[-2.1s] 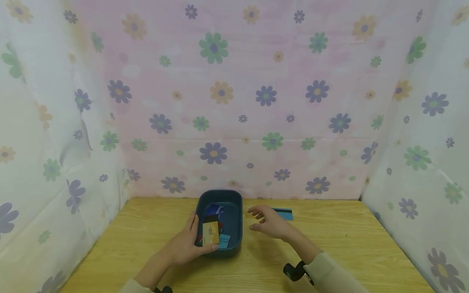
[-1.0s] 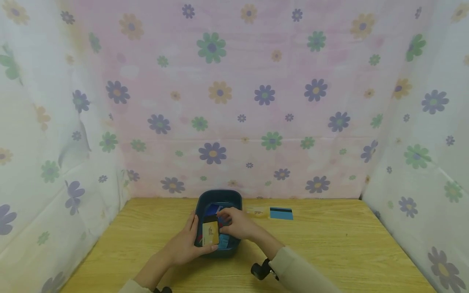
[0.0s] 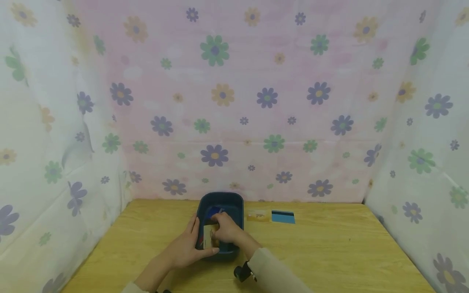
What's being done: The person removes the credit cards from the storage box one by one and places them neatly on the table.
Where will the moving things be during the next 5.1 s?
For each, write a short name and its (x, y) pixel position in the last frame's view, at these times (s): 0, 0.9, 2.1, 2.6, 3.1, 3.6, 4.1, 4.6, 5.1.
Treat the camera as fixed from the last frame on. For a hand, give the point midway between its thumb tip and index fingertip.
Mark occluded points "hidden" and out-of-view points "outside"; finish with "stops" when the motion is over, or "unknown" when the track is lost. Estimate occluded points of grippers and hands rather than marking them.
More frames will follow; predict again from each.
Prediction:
gold credit card: (211, 236) (211, 235) (213, 228) (230, 223) (239, 220) (244, 220) (247, 223) (256, 224) (268, 225)
right hand: (207, 228) (209, 231) (210, 217) (227, 212) (240, 210) (244, 215) (249, 218) (258, 218) (270, 219)

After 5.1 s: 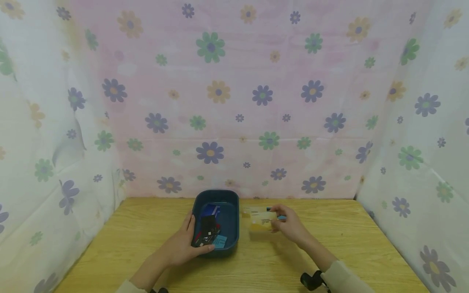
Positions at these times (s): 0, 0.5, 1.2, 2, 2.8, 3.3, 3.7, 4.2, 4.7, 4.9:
gold credit card: (263, 221) (279, 222) (295, 220) (305, 216) (303, 214) stops
right hand: (266, 216) (282, 216) (297, 216) (306, 211) (304, 210) (300, 211) stops

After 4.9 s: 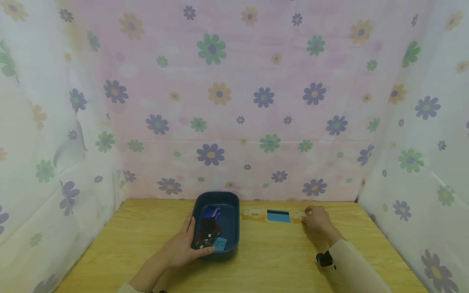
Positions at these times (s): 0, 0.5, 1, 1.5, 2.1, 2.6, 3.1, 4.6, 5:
right hand: (299, 215) (301, 212) (295, 215) (283, 219) (266, 223) (253, 224) (240, 225) (212, 222) (208, 221)

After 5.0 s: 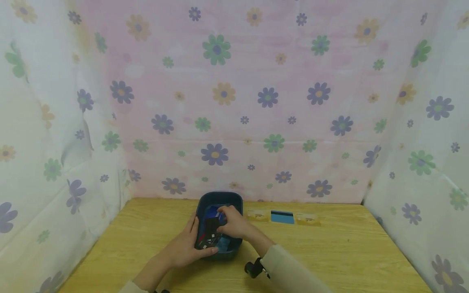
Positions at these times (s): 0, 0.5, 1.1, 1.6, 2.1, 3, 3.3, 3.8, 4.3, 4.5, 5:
plain black chip card: (212, 228) (211, 229) (211, 229) (212, 229) (212, 230) (214, 229) (215, 229) (217, 230) (222, 229) (224, 228) (229, 226)
right hand: (212, 221) (209, 221) (206, 223) (208, 223) (208, 225) (209, 223) (212, 220) (214, 221) (220, 219) (221, 219) (227, 218)

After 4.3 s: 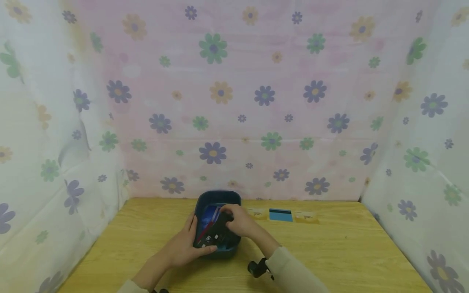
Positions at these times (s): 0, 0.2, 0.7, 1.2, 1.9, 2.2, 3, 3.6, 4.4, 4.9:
plain black chip card: (221, 227) (222, 227) (227, 225) (233, 223) (239, 222) (244, 221) (258, 221) (257, 228) stops
right hand: (218, 218) (220, 218) (226, 216) (232, 217) (240, 219) (244, 219) (259, 219) (259, 225) (254, 224) (254, 224)

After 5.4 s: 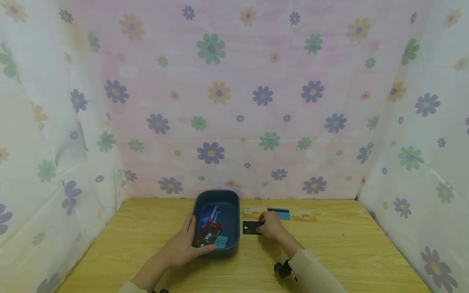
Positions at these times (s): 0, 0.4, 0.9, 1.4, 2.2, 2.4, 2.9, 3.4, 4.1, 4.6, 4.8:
right hand: (253, 224) (253, 224) (247, 220) (234, 221) (213, 226) (209, 228) (203, 232) (203, 238) (205, 229) (204, 222) (204, 222)

